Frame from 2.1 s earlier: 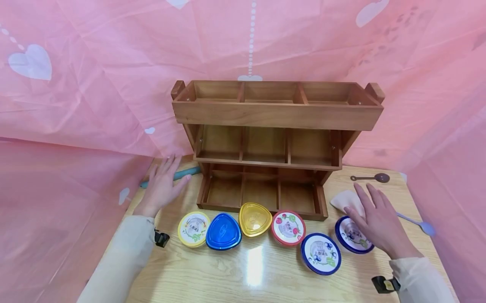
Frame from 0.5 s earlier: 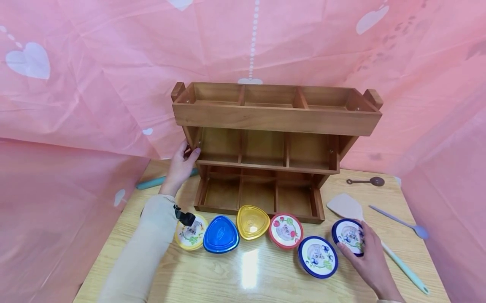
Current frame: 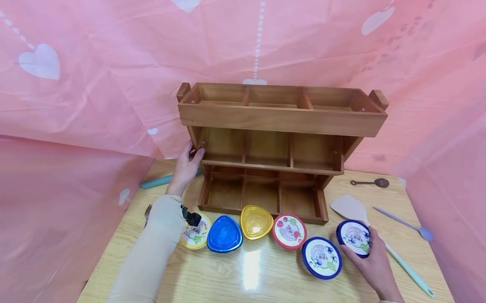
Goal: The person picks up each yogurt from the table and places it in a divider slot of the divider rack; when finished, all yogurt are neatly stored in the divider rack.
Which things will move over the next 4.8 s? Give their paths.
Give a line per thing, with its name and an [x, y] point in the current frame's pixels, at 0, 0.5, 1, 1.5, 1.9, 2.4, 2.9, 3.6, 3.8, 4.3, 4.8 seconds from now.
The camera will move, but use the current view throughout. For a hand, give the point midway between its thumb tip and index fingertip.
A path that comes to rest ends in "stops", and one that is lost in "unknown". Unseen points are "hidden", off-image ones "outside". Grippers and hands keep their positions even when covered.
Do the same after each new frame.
blue-lidded yogurt cup: [355, 238] [355, 238] [355, 238] [356, 237] [362, 233] [346, 214] [326, 201] [310, 197] [309, 197] [305, 197] [302, 198]

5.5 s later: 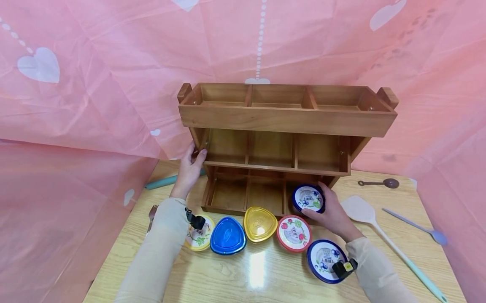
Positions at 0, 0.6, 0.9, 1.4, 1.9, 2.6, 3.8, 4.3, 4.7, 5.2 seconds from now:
blue-lidded yogurt cup: [327, 261] [327, 261] [327, 261] [327, 261] [327, 261] [326, 260] [347, 254] [333, 238] [318, 221] [309, 208]
right hand: [319, 195] [330, 206] [335, 218] [331, 235] [331, 248] [331, 257] [352, 250] [337, 234] [323, 217] [314, 206]

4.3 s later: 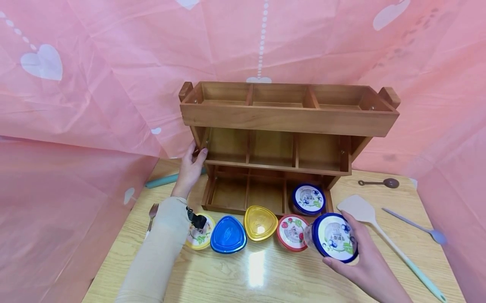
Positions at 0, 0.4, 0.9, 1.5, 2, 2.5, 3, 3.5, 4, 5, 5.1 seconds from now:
blue-lidded yogurt cup: [334, 237] [318, 220] [309, 207] [297, 198] [286, 193] [276, 193] [271, 192] [268, 193] stops
right hand: [338, 234] [324, 216] [315, 205] [304, 195] [292, 192] [282, 191] [277, 189] [273, 190] [271, 189] [271, 186] [271, 185]

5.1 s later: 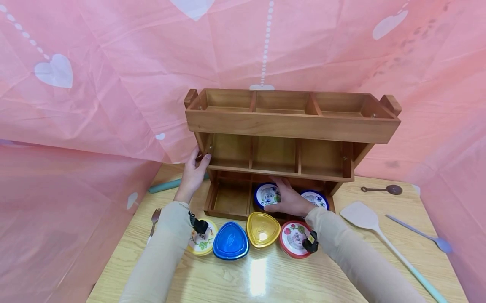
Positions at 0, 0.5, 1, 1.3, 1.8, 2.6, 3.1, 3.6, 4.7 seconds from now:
right hand: [274, 190] [288, 197] [301, 208] [312, 218] [322, 227] [317, 237] [313, 238] unknown

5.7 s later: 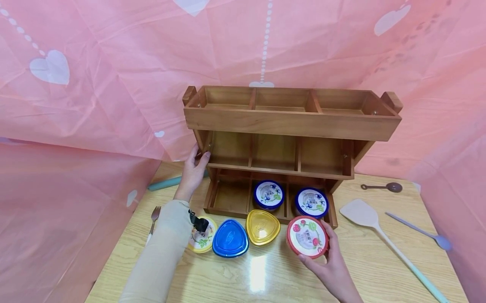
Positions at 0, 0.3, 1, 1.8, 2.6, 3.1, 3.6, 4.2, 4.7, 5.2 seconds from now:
red-lidded yogurt cup: [308, 237] [306, 235] [288, 223] [261, 210] [239, 198] [233, 194] [229, 189] stops
right hand: [318, 236] [317, 234] [299, 223] [274, 209] [249, 197] [242, 193] [239, 188] stops

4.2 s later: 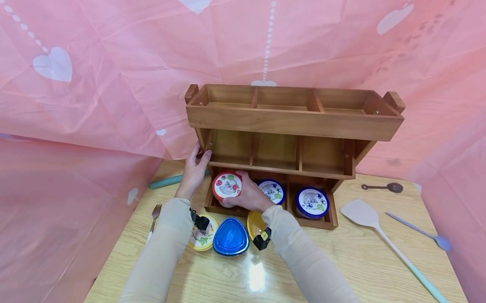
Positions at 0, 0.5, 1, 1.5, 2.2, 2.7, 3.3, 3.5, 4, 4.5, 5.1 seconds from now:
right hand: [238, 185] [235, 185] [237, 187] [238, 188] [235, 183] [237, 187] [245, 193] [252, 194] [266, 202] [277, 211] [279, 222]

